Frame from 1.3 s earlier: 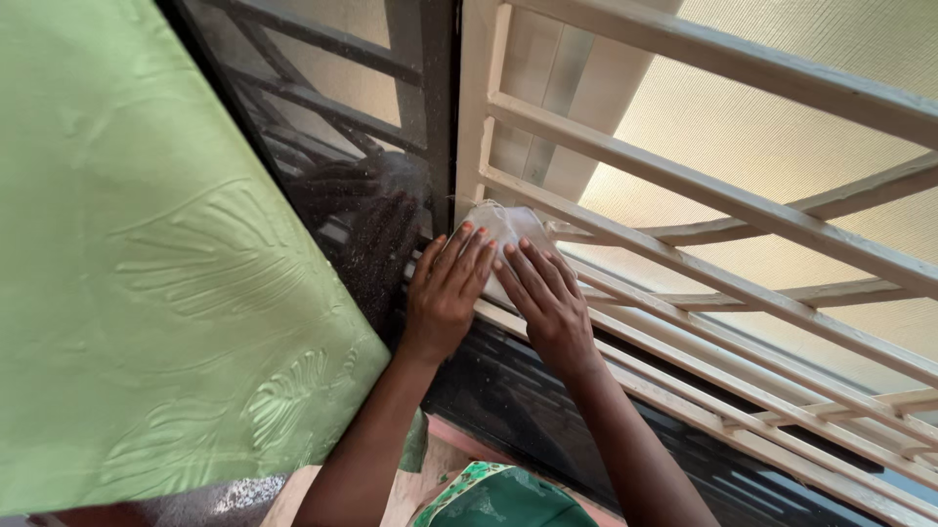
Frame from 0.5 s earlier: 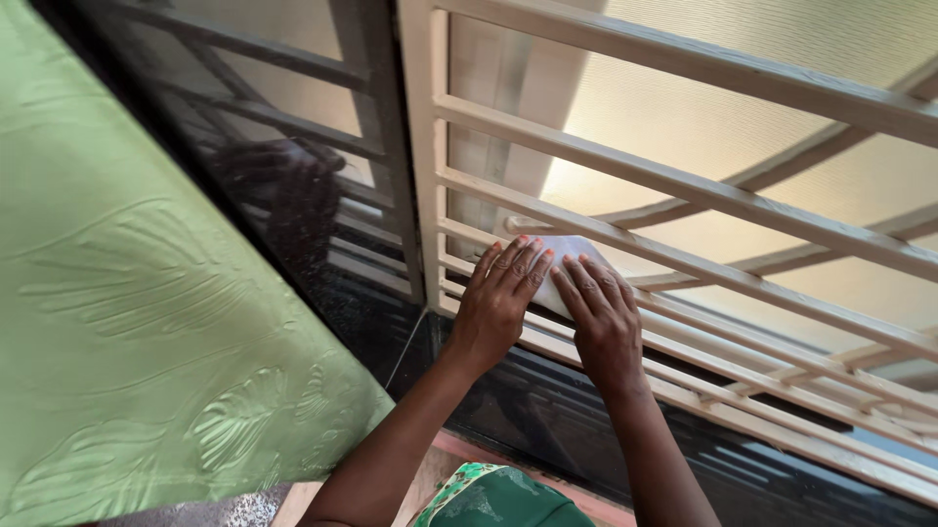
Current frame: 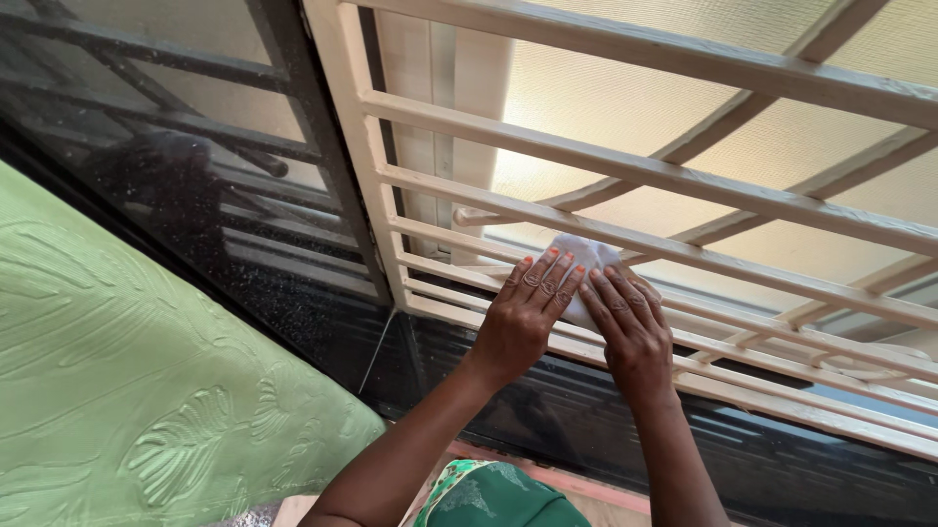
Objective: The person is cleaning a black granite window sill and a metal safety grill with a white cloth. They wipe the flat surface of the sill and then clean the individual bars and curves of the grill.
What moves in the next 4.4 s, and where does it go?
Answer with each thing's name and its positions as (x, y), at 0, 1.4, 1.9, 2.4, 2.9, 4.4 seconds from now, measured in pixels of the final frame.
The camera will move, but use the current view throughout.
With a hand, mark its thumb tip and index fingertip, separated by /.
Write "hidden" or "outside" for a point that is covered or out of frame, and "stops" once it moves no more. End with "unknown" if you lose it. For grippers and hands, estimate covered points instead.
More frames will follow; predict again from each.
white cleaning cloth: (582, 272) (651, 314) (617, 332) (597, 327) (571, 339) (548, 350)
left hand: (549, 301)/(577, 267) (622, 336)/(658, 306) (593, 349)/(626, 323) (573, 336)/(608, 315) (549, 353)/(577, 336) (529, 365)/(551, 343)
right hand: (605, 307)/(583, 282) (670, 346)/(653, 322) (635, 353)/(622, 329) (619, 341)/(605, 317) (590, 362)/(577, 337) (570, 375)/(559, 345)

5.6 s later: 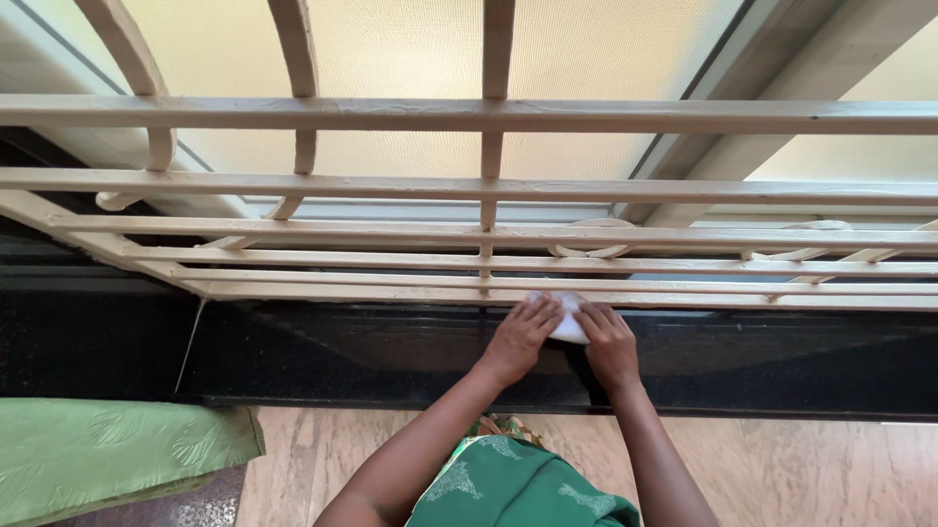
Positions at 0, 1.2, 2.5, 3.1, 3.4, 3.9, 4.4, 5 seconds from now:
white cleaning cloth: (566, 316) (638, 322) (576, 302) (630, 293) (673, 289) (719, 293) (701, 312) (656, 307)
left hand: (539, 332)/(560, 310) (612, 334)/(634, 305) (553, 318)/(574, 284) (602, 318)/(628, 277) (647, 312)/(675, 273) (690, 320)/(724, 286) (676, 332)/(713, 307) (627, 309)/(652, 276)
right hand: (592, 334)/(577, 313) (654, 337)/(648, 308) (603, 303)/(585, 276) (654, 299)/(635, 283) (707, 296)/(684, 272) (748, 306)/(736, 288) (731, 338)/(714, 309) (678, 321)/(666, 288)

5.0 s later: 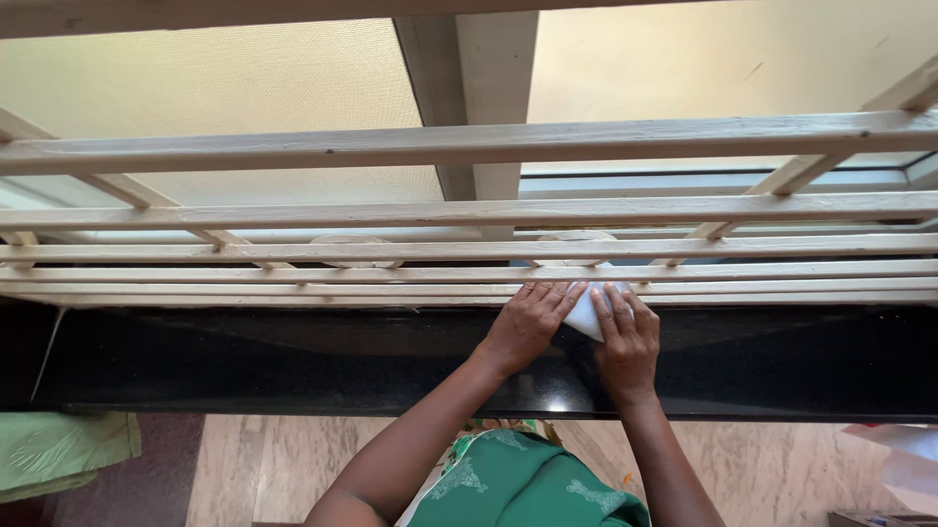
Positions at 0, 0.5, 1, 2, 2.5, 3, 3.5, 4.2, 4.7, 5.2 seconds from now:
white cleaning cloth: (588, 309) (517, 330) (574, 323) (569, 323) (548, 305) (507, 308) (458, 306) (397, 324) (483, 328) (430, 323)
left hand: (560, 312)/(583, 279) (497, 348)/(518, 323) (553, 321)/(568, 300) (555, 344)/(560, 321) (534, 321)/(546, 295) (493, 319)/(500, 291) (452, 325)/(455, 297) (390, 347)/(391, 315) (475, 350)/(485, 324) (412, 348)/(420, 318)
right hand: (609, 322)/(596, 290) (541, 346)/(523, 328) (590, 335)/(581, 304) (575, 343)/(571, 314) (559, 332)/(555, 300) (526, 332)/(509, 299) (487, 333)/(468, 304) (426, 343)/(398, 326) (518, 345)/(495, 331) (457, 337)/(429, 319)

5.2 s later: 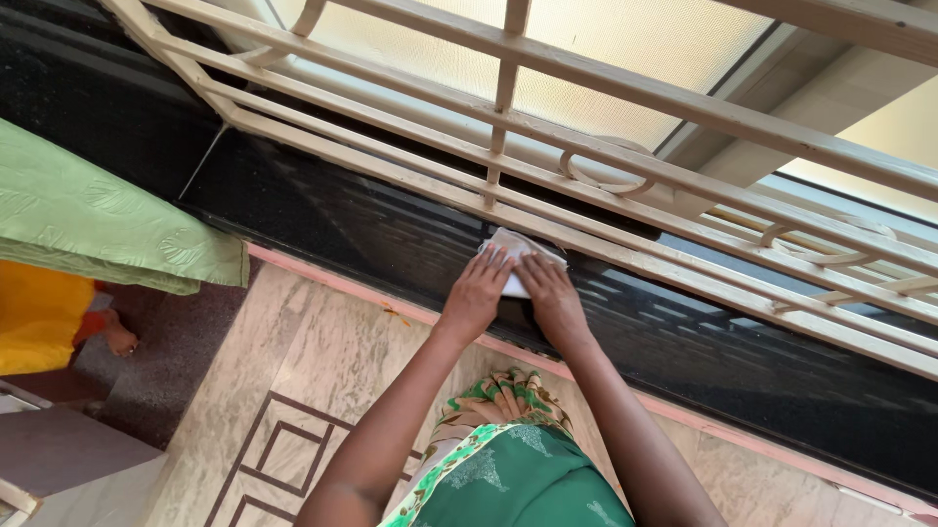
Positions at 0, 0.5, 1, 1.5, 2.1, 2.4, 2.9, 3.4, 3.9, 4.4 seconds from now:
white cleaning cloth: (517, 263) (560, 312) (548, 293) (562, 286) (572, 311) (593, 325) (566, 346) (608, 350) (594, 346) (655, 342)
left hand: (493, 282)/(510, 255) (539, 341)/(548, 313) (523, 326)/(535, 290) (553, 325)/(552, 281) (561, 353)/(562, 302) (584, 367)/(587, 312) (544, 386)/(554, 340) (590, 391)/(596, 343) (581, 387)/(581, 337) (640, 380)/(646, 330)
right hand: (538, 286)/(517, 259) (584, 318)/(559, 316) (574, 318)/(539, 295) (580, 312)/(560, 283) (583, 342)/(571, 307) (611, 358)/(593, 319) (574, 390)/(562, 347) (607, 396)/(603, 351) (596, 390)/(587, 346) (662, 382)/(655, 337)

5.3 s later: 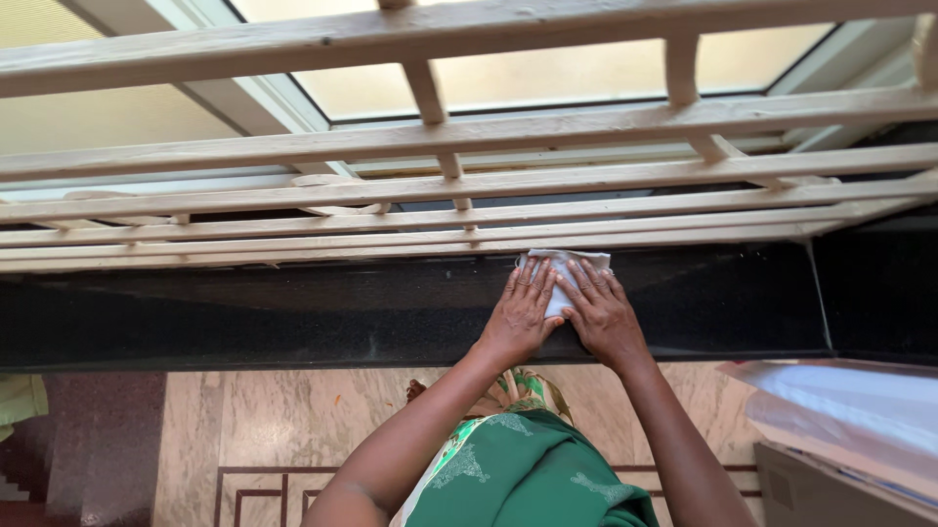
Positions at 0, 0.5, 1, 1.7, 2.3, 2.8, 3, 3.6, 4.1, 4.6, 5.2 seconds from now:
white cleaning cloth: (561, 283) (560, 320) (595, 296) (648, 284) (708, 280) (736, 273) (753, 269) (789, 263) (845, 311) (739, 306) (597, 305)
left hand: (561, 320)/(551, 271) (552, 367)/(547, 313) (584, 336)/(585, 287) (636, 316)/(641, 264) (691, 312)/(702, 261) (717, 304)/(730, 255) (740, 300)/(754, 254) (770, 281)/(796, 247) (819, 328)/(858, 299) (708, 325)/(740, 297) (572, 336)/(595, 299)
right hand: (564, 309)/(560, 274) (553, 358)/(556, 319) (592, 328)/(594, 293) (643, 298)/(651, 266) (701, 294)/(712, 262) (729, 277)/(738, 246) (754, 268)/(760, 239) (782, 280)/(805, 257) (826, 330)/(856, 310) (711, 327)/(745, 309) (572, 335)/(601, 306)

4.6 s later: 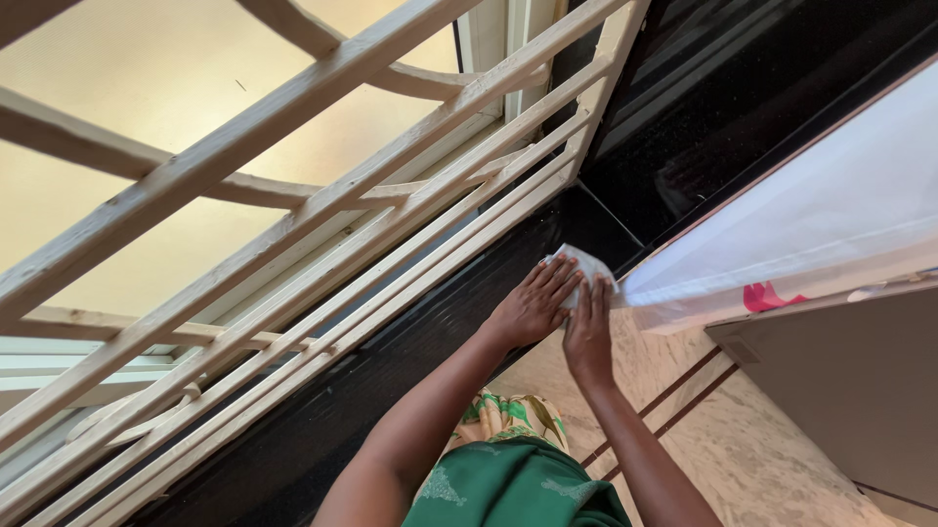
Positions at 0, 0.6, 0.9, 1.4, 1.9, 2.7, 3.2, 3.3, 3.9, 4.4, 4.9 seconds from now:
white cleaning cloth: (582, 278) (467, 353) (423, 377) (353, 419) (396, 396) (400, 352) (401, 335) (405, 334) (424, 320) (457, 282) (495, 255)
left hand: (569, 309)/(579, 270) (463, 392)/(463, 347) (427, 416)/(417, 371) (374, 455)/(339, 422) (421, 434)/(381, 387) (401, 380)/(392, 352) (412, 350)/(384, 329) (416, 348)/(387, 326) (421, 347)/(410, 311) (449, 316)/(445, 281) (476, 286)/(475, 252)
right hand: (573, 309)/(587, 278) (462, 391)/(468, 353) (429, 411)/(421, 374) (370, 452)/(347, 420) (407, 412)/(390, 385) (430, 359)/(401, 351) (420, 336)/(396, 321) (424, 332)/(401, 318) (443, 321)/(417, 304) (474, 297)/(451, 278) (506, 268)/(485, 248)

